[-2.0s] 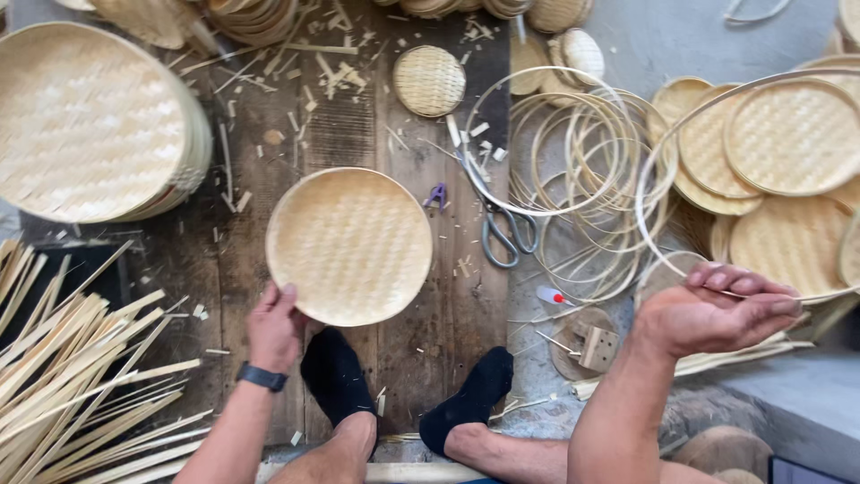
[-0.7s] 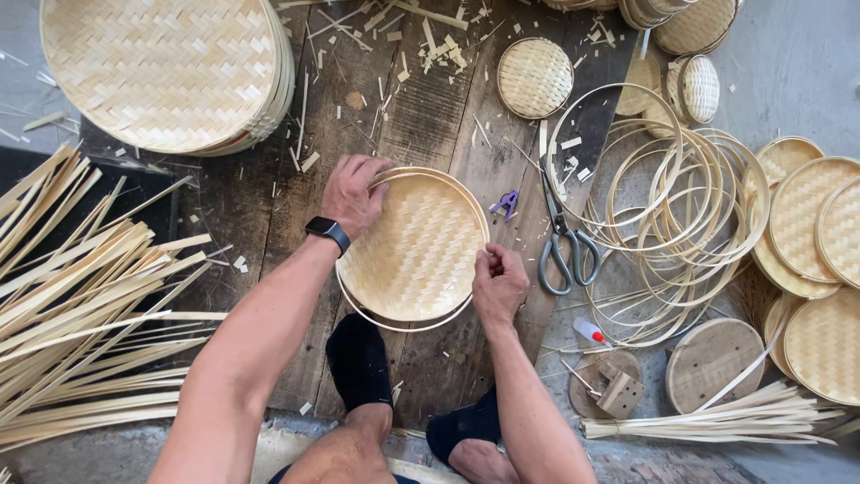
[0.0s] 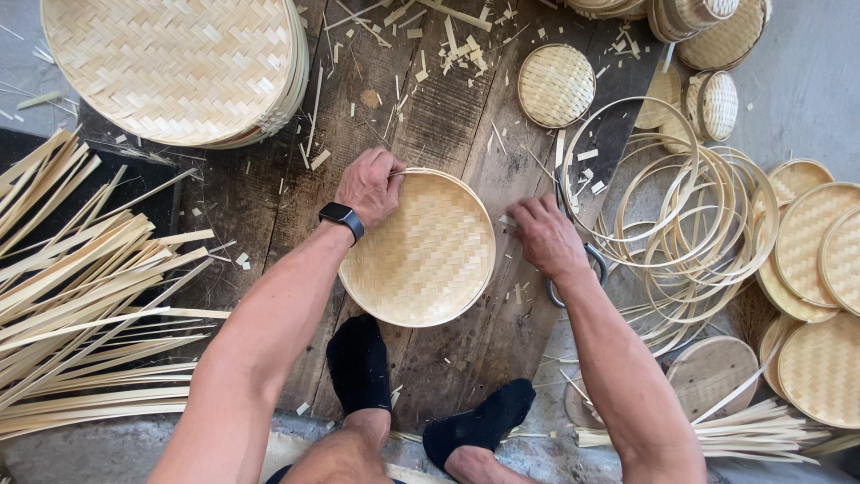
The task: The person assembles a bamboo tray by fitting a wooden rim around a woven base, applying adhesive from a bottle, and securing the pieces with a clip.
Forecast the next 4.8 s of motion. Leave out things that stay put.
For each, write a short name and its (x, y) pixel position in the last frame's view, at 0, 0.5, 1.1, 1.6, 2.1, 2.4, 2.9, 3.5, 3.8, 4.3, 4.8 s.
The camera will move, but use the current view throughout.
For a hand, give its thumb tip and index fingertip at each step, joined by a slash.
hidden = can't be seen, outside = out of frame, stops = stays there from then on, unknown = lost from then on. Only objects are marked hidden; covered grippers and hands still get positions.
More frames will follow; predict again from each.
thin bamboo rim hoop: (418, 247) (417, 249) (412, 245) (410, 245) (412, 237) (410, 245) (404, 248) (391, 410) (398, 433) (393, 432) (391, 438)
small purple clip: (488, 191) (444, 172) (440, 169) (440, 169) (440, 169) (440, 169) (444, 199) (376, 255) stops
left hand: (398, 176)/(396, 173) (400, 178)/(397, 170) (375, 319)/(366, 280) (374, 317)/(354, 303) (367, 317)/(349, 295) (390, 263)/(379, 242) (398, 174)/(402, 170) (377, 410)/(369, 400) (390, 446)/(380, 437) (382, 443)/(375, 435) (377, 454)/(367, 445)
right hand: (518, 229)/(508, 204) (457, 172)/(451, 165) (432, 331)/(431, 313) (423, 326)/(424, 318) (420, 320)/(424, 310) (432, 254)/(445, 231) (452, 206)/(467, 181) (421, 406)/(402, 382) (421, 437)/(398, 411) (414, 430)/(395, 406) (414, 427)/(392, 404)

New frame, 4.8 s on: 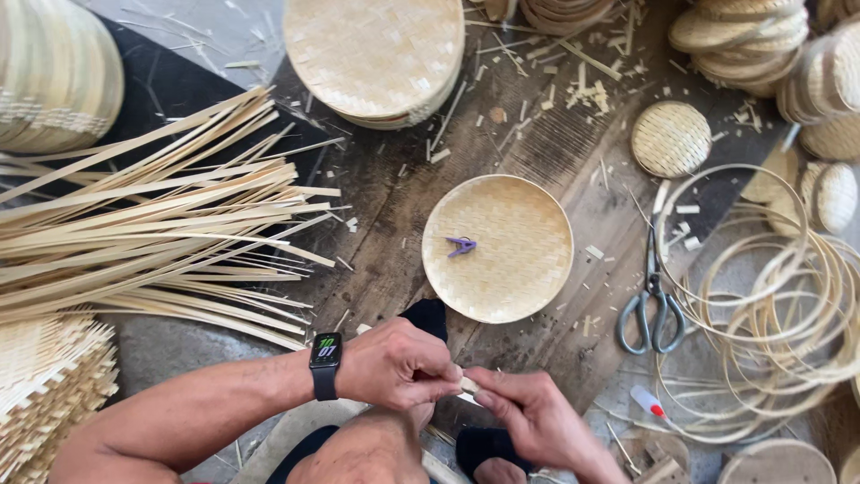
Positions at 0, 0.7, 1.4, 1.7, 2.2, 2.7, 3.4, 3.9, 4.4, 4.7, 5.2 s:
thin bamboo rim hoop: (460, 390) (467, 378) (495, 273) (492, 256) (492, 254) (497, 251) (493, 254) (489, 254) (495, 249) (491, 249) (491, 243)
small purple clip: (461, 246) (461, 246) (461, 246) (461, 246) (461, 246) (475, 248) (547, 203) (538, 180) stops
left hand: (452, 391)/(445, 381) (460, 374)/(455, 364) (502, 202)/(495, 198) (500, 187)/(503, 175) (501, 187)/(500, 185) (503, 184)/(510, 180) (505, 183)/(507, 187) (506, 185)/(508, 179) (430, 299)/(432, 281) (431, 301)/(426, 281) (438, 294)/(426, 280)
right hand: (477, 391)/(460, 368) (483, 382)/(469, 358) (576, 252)/(581, 250) (562, 244)/(575, 243) (556, 241)/(570, 242) (473, 261)/(480, 242) (537, 219)/(556, 207) (536, 221)/(564, 200) (487, 326)/(492, 318) (483, 324)/(489, 318) (488, 317)/(487, 314)

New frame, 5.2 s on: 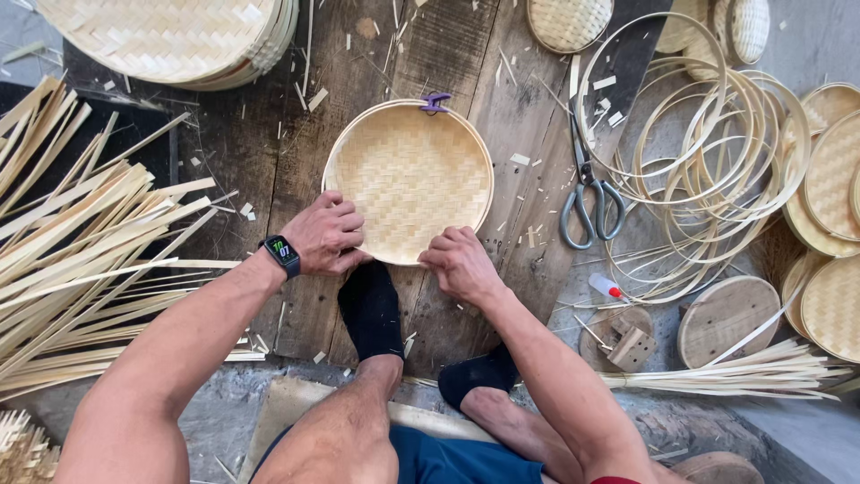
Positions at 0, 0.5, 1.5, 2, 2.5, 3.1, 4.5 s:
round woven bamboo tray base: (408, 183) (404, 174) (416, 162) (420, 172) (422, 163) (423, 161) (426, 157)
thin bamboo rim hoop: (408, 183) (405, 174) (417, 162) (420, 173) (423, 169) (425, 168) (424, 161)
left hand: (366, 256)/(349, 244) (369, 253)/(350, 236) (378, 236)/(369, 226) (379, 249)/(371, 234) (388, 250)/(370, 232) (392, 248)/(371, 231) (414, 240)/(393, 229)
right hand: (427, 263)/(425, 260) (412, 269)/(412, 247) (428, 245)/(437, 238) (450, 253)/(445, 252) (429, 85)/(457, 94) (406, 93)/(439, 91) (498, 128)/(508, 134)

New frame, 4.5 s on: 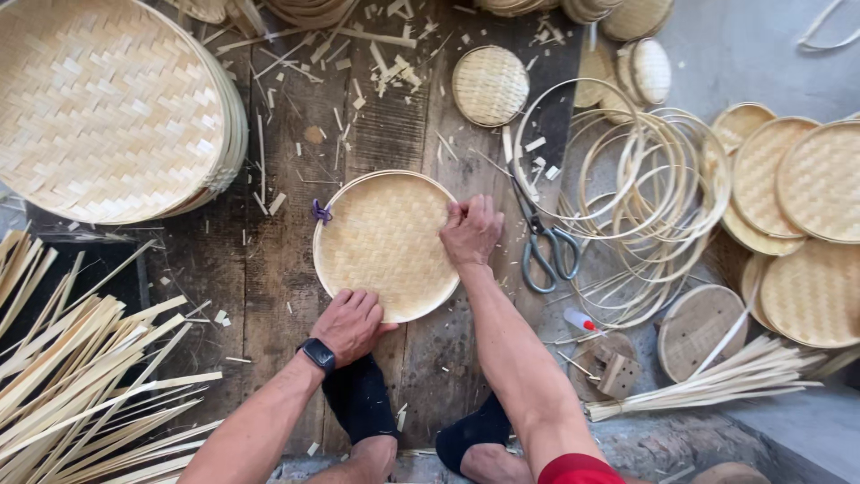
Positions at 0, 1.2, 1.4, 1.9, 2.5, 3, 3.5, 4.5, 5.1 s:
round woven bamboo tray base: (390, 246) (399, 219) (396, 208) (450, 205) (410, 224) (417, 219) (417, 220) (426, 216) (429, 216)
thin bamboo rim hoop: (390, 246) (399, 219) (396, 208) (450, 205) (410, 224) (417, 219) (417, 220) (426, 216) (429, 216)
small purple clip: (321, 211) (321, 211) (321, 211) (309, 136) (328, 200) (332, 197) (358, 218) stops
left hand: (393, 324)/(372, 316) (396, 306)/(383, 299) (398, 290)/(383, 283) (416, 303)/(391, 287) (391, 301)/(382, 293) (395, 298)/(386, 290) (391, 297)/(385, 288) (404, 285)/(397, 281) (406, 284)/(398, 277)
right hand: (453, 203)/(464, 206) (421, 300)/(413, 296) (427, 286)/(420, 282) (491, 295)/(499, 297) (442, 298)/(438, 294) (340, 193)/(327, 188) (387, 234)/(379, 208) (435, 291)/(435, 289) (426, 293)/(435, 287)

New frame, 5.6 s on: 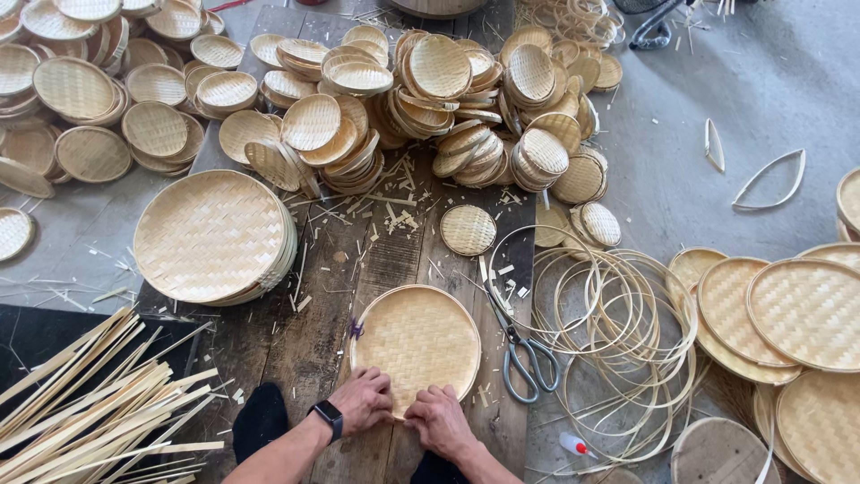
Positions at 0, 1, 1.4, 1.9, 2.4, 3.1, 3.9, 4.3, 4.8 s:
round woven bamboo tray base: (415, 351) (409, 350) (402, 349) (406, 351) (411, 353) (413, 357) (387, 341) (383, 341) (380, 332)
thin bamboo rim hoop: (415, 351) (409, 350) (402, 349) (406, 351) (411, 353) (413, 357) (387, 341) (383, 341) (380, 332)
small purple clip: (356, 328) (356, 328) (356, 328) (356, 328) (356, 328) (351, 339) (337, 313) stops
left hand: (388, 418)/(383, 411) (392, 421)/(390, 412) (385, 420)/(391, 410) (389, 420)/(390, 411) (393, 417)/(394, 407) (407, 412)/(400, 398) (387, 412)/(378, 408) (389, 422)/(392, 405) (395, 401)/(391, 400)
right hand: (406, 425)/(409, 421) (404, 424)/(414, 411) (404, 430)/(420, 415) (409, 433)/(426, 418) (422, 424)/(430, 411) (427, 417)/(445, 403) (396, 408)/(409, 398) (438, 371)/(445, 368) (412, 394)/(420, 386)

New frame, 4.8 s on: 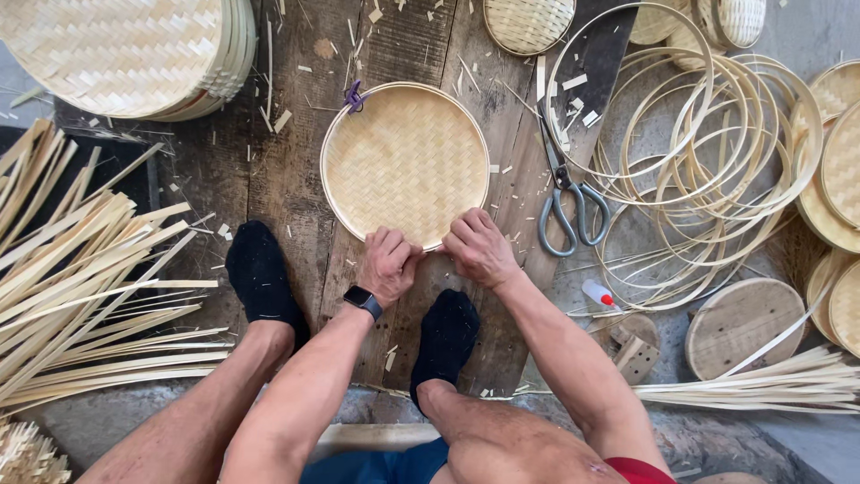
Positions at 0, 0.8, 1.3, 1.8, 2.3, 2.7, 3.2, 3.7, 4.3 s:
round woven bamboo tray base: (404, 165) (407, 173) (399, 176) (403, 168) (403, 182) (399, 180) (390, 184) (391, 183) (404, 188)
thin bamboo rim hoop: (404, 165) (407, 173) (399, 176) (403, 168) (403, 182) (399, 180) (390, 184) (391, 183) (404, 188)
small purple clip: (353, 97) (353, 97) (353, 97) (353, 97) (353, 97) (467, 222) (536, 187) stops
left hand: (420, 252)/(416, 252) (413, 262)/(404, 259) (383, 264)/(385, 253) (409, 262)/(410, 255) (380, 262)/(391, 256) (388, 270)/(421, 261) (409, 269)/(402, 259) (411, 265)/(400, 263) (420, 219)/(402, 172)
right hand: (441, 247)/(452, 241) (437, 259)/(448, 251) (456, 253)/(461, 238) (443, 251)/(442, 237) (475, 249)/(484, 227) (476, 253)/(462, 234) (463, 241)/(471, 216) (446, 260)/(451, 231) (471, 225)/(482, 209)

